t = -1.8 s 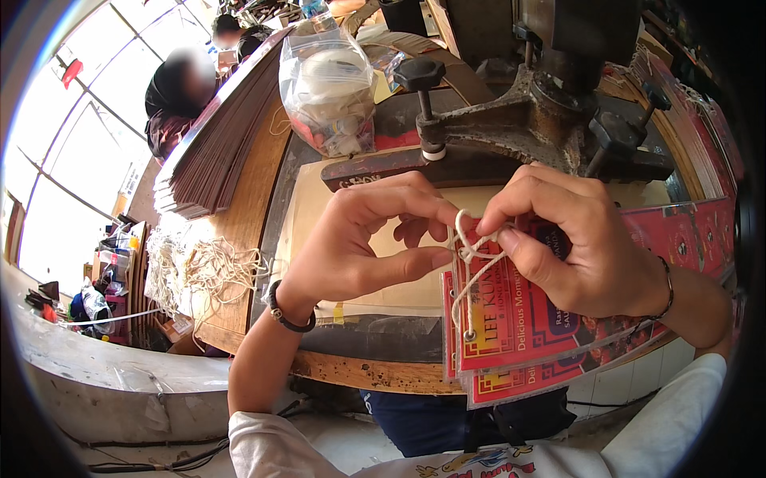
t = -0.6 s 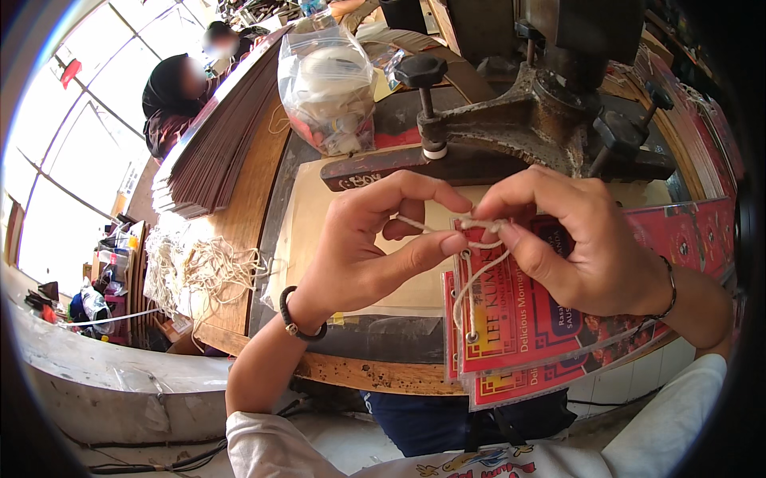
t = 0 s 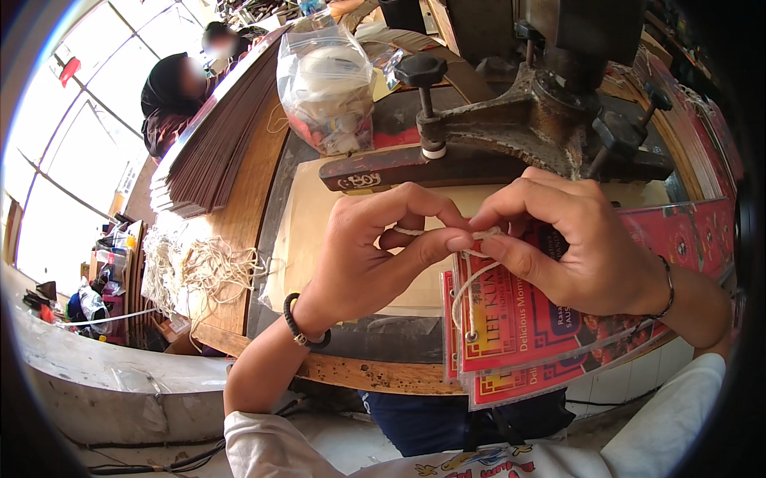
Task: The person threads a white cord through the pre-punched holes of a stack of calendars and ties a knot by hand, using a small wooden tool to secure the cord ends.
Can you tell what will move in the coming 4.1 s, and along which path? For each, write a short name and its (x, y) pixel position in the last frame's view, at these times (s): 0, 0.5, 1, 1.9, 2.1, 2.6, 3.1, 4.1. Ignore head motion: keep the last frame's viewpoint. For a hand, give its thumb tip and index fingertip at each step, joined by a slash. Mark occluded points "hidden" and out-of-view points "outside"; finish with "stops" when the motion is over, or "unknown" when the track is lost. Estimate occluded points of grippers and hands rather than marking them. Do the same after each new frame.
red printed calendar: (586, 296) (586, 296) (586, 296) (586, 296) (586, 296) (586, 296) (586, 296) (619, 242)
white cord: (479, 243) (478, 245) (481, 240) (472, 254) (472, 251) (528, 255) (516, 255) (429, 219)
left hand: (456, 249)/(440, 223) (458, 256)/(445, 220) (459, 249)/(452, 231) (425, 226)/(422, 202) (434, 222)/(418, 200) (461, 322)/(462, 221) (451, 292)/(463, 222) (430, 233)/(416, 204)
right hand: (494, 246)/(489, 223) (502, 249)/(501, 232) (505, 238)/(507, 220) (494, 245)/(493, 232) (496, 251)/(489, 231) (544, 244)/(558, 207) (569, 220)/(578, 219) (714, 270)/(723, 218)

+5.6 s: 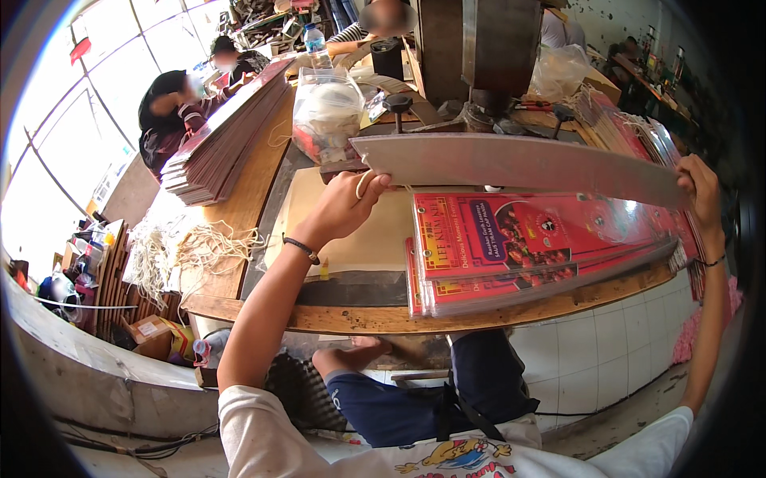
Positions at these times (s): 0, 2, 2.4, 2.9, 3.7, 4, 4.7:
red printed calendar: (533, 164) (660, 127) (710, 145) (719, 170) (690, 189) (701, 200) (692, 195)
white cord: (363, 183) (509, 116) (618, 101) (647, 115) (641, 120) stops
left hand: (388, 176)/(385, 193) (406, 205)/(399, 205) (408, 213)/(404, 212) (404, 214)/(404, 212) (394, 203)/(396, 211) stops

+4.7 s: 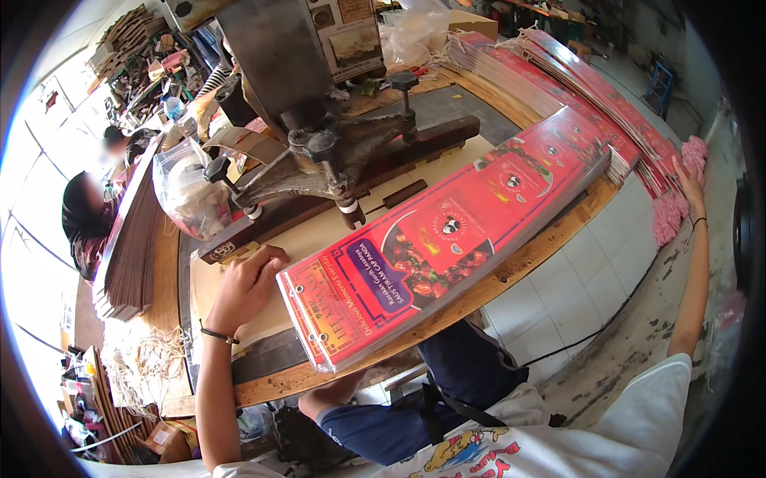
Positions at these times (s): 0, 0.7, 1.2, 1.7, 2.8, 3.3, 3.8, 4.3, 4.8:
left hand: (281, 258)/(284, 259) (276, 257)/(283, 262) (274, 258)/(282, 263) (275, 261)/(282, 262) (296, 270)/(285, 261) (254, 249)/(240, 230) (246, 253)/(227, 229) (242, 259)/(223, 220) (238, 259)/(223, 233)
right hand: (683, 158)/(687, 152) (677, 158)/(680, 149) (665, 169)/(673, 150) (659, 159)/(670, 143) (303, 343)/(282, 320) (327, 337)/(306, 321) (319, 331)/(307, 321) (327, 327)/(309, 320) (327, 327)/(309, 320)

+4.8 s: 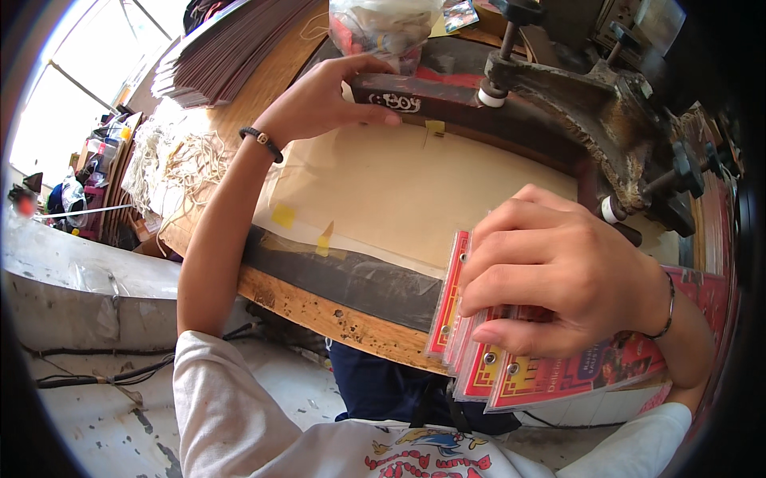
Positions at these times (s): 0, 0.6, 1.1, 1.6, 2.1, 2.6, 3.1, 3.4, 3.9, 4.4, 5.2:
white cord: hidden hidden hidden hidden hidden (253, 140) (465, 204) (453, 208) (440, 225) (440, 223) (446, 236)
left hand: (393, 121)/(390, 75) (397, 113)/(391, 79) (350, 97)/(345, 80) (218, 142)/(219, 128) (243, 150)/(244, 139) (274, 120)/(273, 117) (438, 200)/(443, 181) (435, 165)/(436, 150) (394, 140)/(396, 134) (436, 187)/(418, 180) (454, 203)/(455, 194)
right hand: (490, 331)/(479, 307) (489, 331)/(480, 309) (491, 329)/(482, 306) (491, 325)/(483, 306) (490, 323)/(484, 305) (489, 322)/(481, 307) (488, 297)/(466, 261) (486, 290)/(463, 250) (487, 302)/(478, 285) (489, 291)/(464, 242) (467, 311)/(456, 272)

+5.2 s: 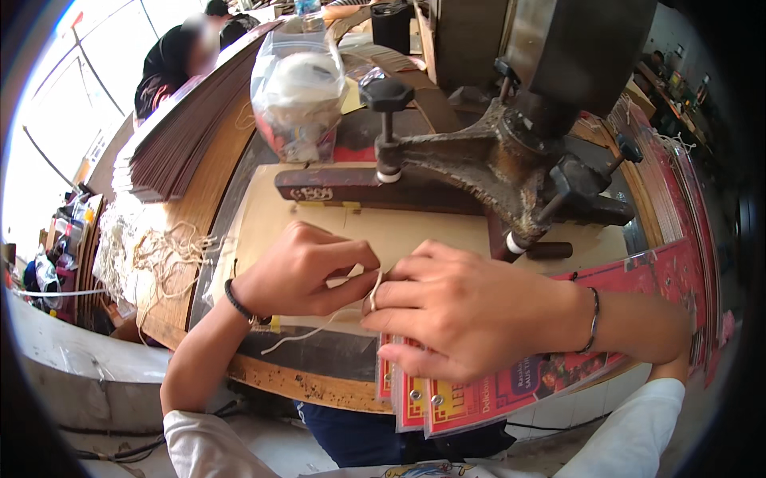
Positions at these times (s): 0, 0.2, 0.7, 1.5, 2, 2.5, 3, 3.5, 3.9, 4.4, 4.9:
white cord: (371, 296) (373, 291) (366, 297) (325, 267) (329, 268) (326, 272) (324, 276) hidden hidden hidden (358, 312)
left hand: (377, 266)/(375, 259) (366, 273)/(371, 266) (511, 405)/(562, 329) (435, 394)/(473, 245) (433, 407)/(485, 317) (442, 397)/(460, 299) (450, 397)/(480, 305) (417, 391)/(396, 327) (438, 361)/(381, 303) (423, 302)/(395, 277) (360, 304)/(397, 247)
right hand: (398, 354)/(385, 323) (396, 353)/(391, 322) (401, 345)/(383, 317) (413, 351)/(414, 329) (406, 355)/(403, 323) (402, 356)/(391, 330) (403, 352)/(393, 326) (413, 354)/(394, 328) (415, 355)/(394, 323) (403, 351)/(410, 332) (395, 341)/(384, 319)

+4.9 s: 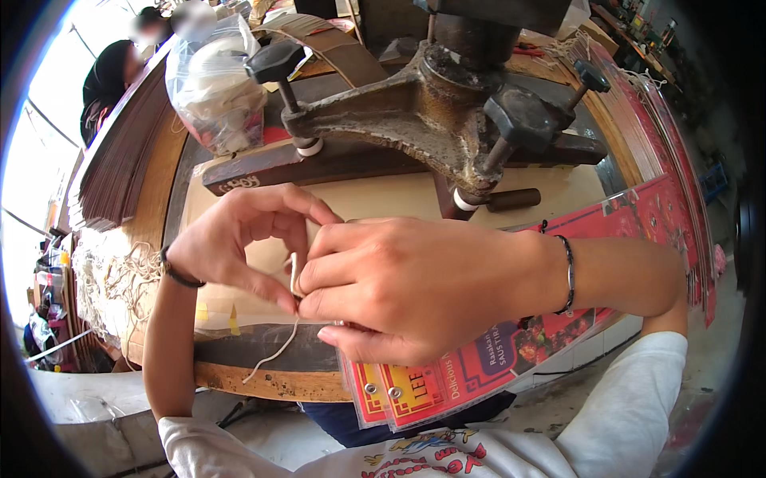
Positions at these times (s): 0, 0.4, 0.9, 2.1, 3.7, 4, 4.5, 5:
white cord: (294, 313) (313, 255) (332, 273) (340, 276) (315, 306) (320, 304) (299, 251) (256, 159)
left hand: (298, 303)/(326, 233) (271, 283)/(270, 294) (267, 264)/(254, 289) (306, 419)/(286, 406) (302, 351)/(306, 331) (305, 246)/(326, 237) (282, 214)/(296, 202) (263, 195)/(240, 181)
right hand: (339, 340)/(325, 315) (367, 284)/(322, 288) (395, 320)/(355, 306) (420, 315)/(453, 319) (373, 276)/(373, 277) (385, 236)/(341, 252) (371, 206)/(301, 165) (340, 246)/(313, 190)

